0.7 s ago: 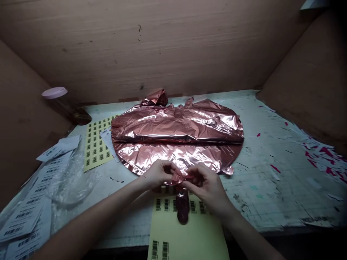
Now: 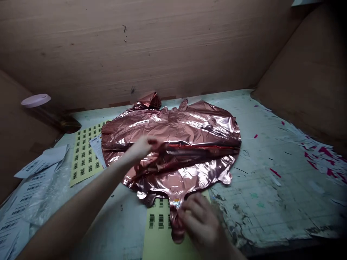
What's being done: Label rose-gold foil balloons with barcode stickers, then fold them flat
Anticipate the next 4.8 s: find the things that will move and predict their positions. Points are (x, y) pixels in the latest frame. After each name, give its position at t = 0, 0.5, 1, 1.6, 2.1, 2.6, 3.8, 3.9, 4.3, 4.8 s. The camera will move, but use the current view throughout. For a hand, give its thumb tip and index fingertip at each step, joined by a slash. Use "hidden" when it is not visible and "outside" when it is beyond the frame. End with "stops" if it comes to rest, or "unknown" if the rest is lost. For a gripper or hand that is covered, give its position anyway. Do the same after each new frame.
rose-gold foil balloon: (172, 150) (181, 133) (167, 136) (167, 136) (167, 136) (167, 136) (167, 136) (167, 136) (167, 136) hidden
rose-gold foil balloon: (182, 181) (182, 181) (182, 181) (182, 181) (182, 181) (182, 181) (168, 169) (168, 167) (167, 169) (169, 146)
left hand: (168, 150)/(165, 149) (169, 122)/(173, 112) (157, 176)/(157, 157) (155, 175)/(158, 161) (156, 176)/(158, 162) (167, 209)/(169, 200) (166, 212)/(171, 190) (167, 207)/(170, 180) (164, 161)/(167, 149) (182, 193)/(176, 189)
right hand: (183, 209)/(179, 217) outside outside outside outside unknown

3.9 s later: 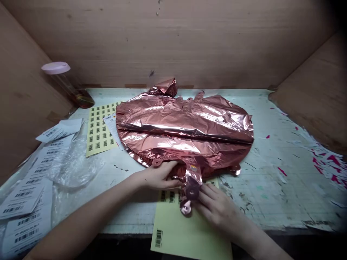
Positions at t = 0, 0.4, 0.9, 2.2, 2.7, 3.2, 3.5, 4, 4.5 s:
rose-gold foil balloon: (185, 150) (187, 150) (188, 131) (183, 123) stops
rose-gold foil balloon: hidden hidden (193, 162) (187, 154) (187, 154) (187, 154) (187, 153) (182, 153) (183, 152)
small barcode sticker: (159, 238) (159, 238) (159, 238) (159, 238) (159, 238) (159, 238) (158, 239) (199, 236) (187, 165)
left hand: (181, 185)/(184, 163) (186, 143)/(187, 132) (200, 172)/(193, 169) (186, 185)/(187, 181) (187, 185)/(188, 181) (187, 186)/(187, 181) (187, 187)/(188, 183) (189, 198)/(186, 197) (192, 201)/(187, 203)
right hand: (196, 200)/(187, 199) (194, 179)/(200, 177) (193, 127)/(200, 129) (165, 233)/(161, 238) (165, 234)/(162, 236) (165, 237)/(162, 237) (165, 230)/(164, 237) (202, 233)/(206, 242) (188, 166)/(190, 161)

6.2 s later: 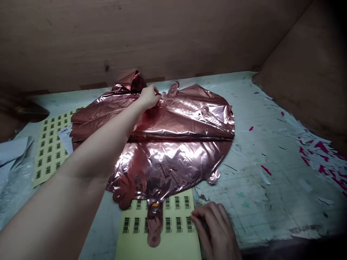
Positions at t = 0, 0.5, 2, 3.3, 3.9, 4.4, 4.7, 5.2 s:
rose-gold foil balloon: (163, 162) (163, 162) (163, 162) (152, 158) (158, 132) (144, 122) stops
rose-gold foil balloon: hidden hidden hidden hidden (153, 179) (151, 165) (150, 160) (151, 131)
small barcode sticker: (189, 224) outside hidden hidden hidden hidden hidden hidden
small barcode sticker: (179, 225) (179, 225) (179, 225) (193, 243) (178, 218) (166, 199) (177, 198) hidden
left hand: (161, 98)/(158, 90) (150, 246)/(158, 212) (150, 243)/(164, 215) (162, 179)/(166, 168) (160, 120)/(155, 118) (150, 163)/(157, 157) (152, 172)/(160, 157) (158, 121)/(161, 109)
right hand: (195, 215)/(194, 218) outside (181, 224)/(177, 222) (192, 225)/(190, 216) (168, 222)/(161, 218) (164, 202)/(161, 181) (169, 205)/(165, 188) (154, 224)/(148, 206)

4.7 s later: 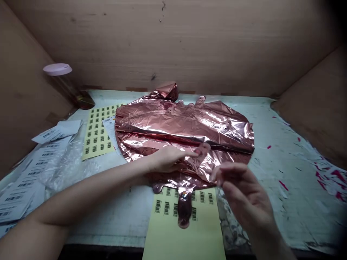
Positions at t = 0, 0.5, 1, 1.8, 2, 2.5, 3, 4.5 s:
rose-gold foil balloon: (185, 154) (184, 131) (186, 149) (183, 156) (182, 156) (183, 155) (183, 154) (184, 127)
small barcode sticker: (218, 182) hidden hidden (185, 174) hidden hidden hidden hidden
small barcode sticker: (194, 214) (194, 214) (194, 214) (194, 214) (194, 214) (194, 214) (194, 214) (215, 215)
left hand: (185, 164)/(195, 153) (192, 124)/(197, 116) (183, 141)/(185, 140) (183, 221)/(186, 220) (190, 220)/(188, 216) (186, 157)/(184, 159) (192, 165)/(187, 166) (185, 113)/(186, 110)
right hand: (216, 182)/(213, 170) (196, 200)/(187, 188) (188, 202)/(182, 190) (185, 177)/(185, 166) (184, 177)/(185, 163) (200, 212)/(196, 206) (201, 206)/(200, 214) (212, 217)/(205, 205)

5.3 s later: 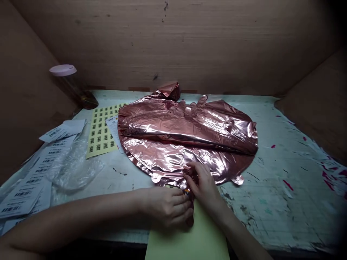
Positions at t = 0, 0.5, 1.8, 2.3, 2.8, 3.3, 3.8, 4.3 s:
rose-gold foil balloon: (185, 157) (185, 159) (190, 159) (190, 127) (186, 127) stops
yellow barcode sticker sheet: (187, 233) (187, 233) (187, 233) (187, 225) (191, 233) (196, 242) stops
small barcode sticker: (184, 172) hidden (193, 170) hidden hidden hidden hidden hidden
left hand: (188, 217)/(191, 216) (187, 213)/(194, 214) (190, 193)/(195, 203) (185, 101)/(188, 100) (191, 178)/(196, 168) (188, 167)/(192, 156) (183, 188)/(189, 171) (182, 198)/(188, 173)
right hand: (187, 173)/(184, 166) (198, 180)/(186, 175) (185, 224)/(180, 210) (188, 240)/(182, 230) unknown

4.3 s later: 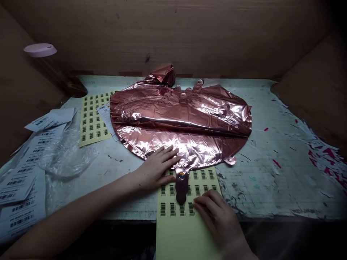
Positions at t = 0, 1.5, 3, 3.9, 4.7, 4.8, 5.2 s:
rose-gold foil balloon: (181, 146) (178, 143) (182, 119) hidden (182, 114) stops
small barcode sticker: (191, 209) (180, 157) hidden hidden hidden hidden hidden
left hand: (177, 179)/(183, 156) (181, 192)/(184, 187) (184, 102)/(183, 101) unknown
right hand: (199, 201)/(194, 203) (182, 158)/(185, 154) (190, 205)/(185, 201) (190, 188)/(179, 183) (188, 205)/(184, 203) (188, 205)/(184, 203) (187, 200)/(186, 205)

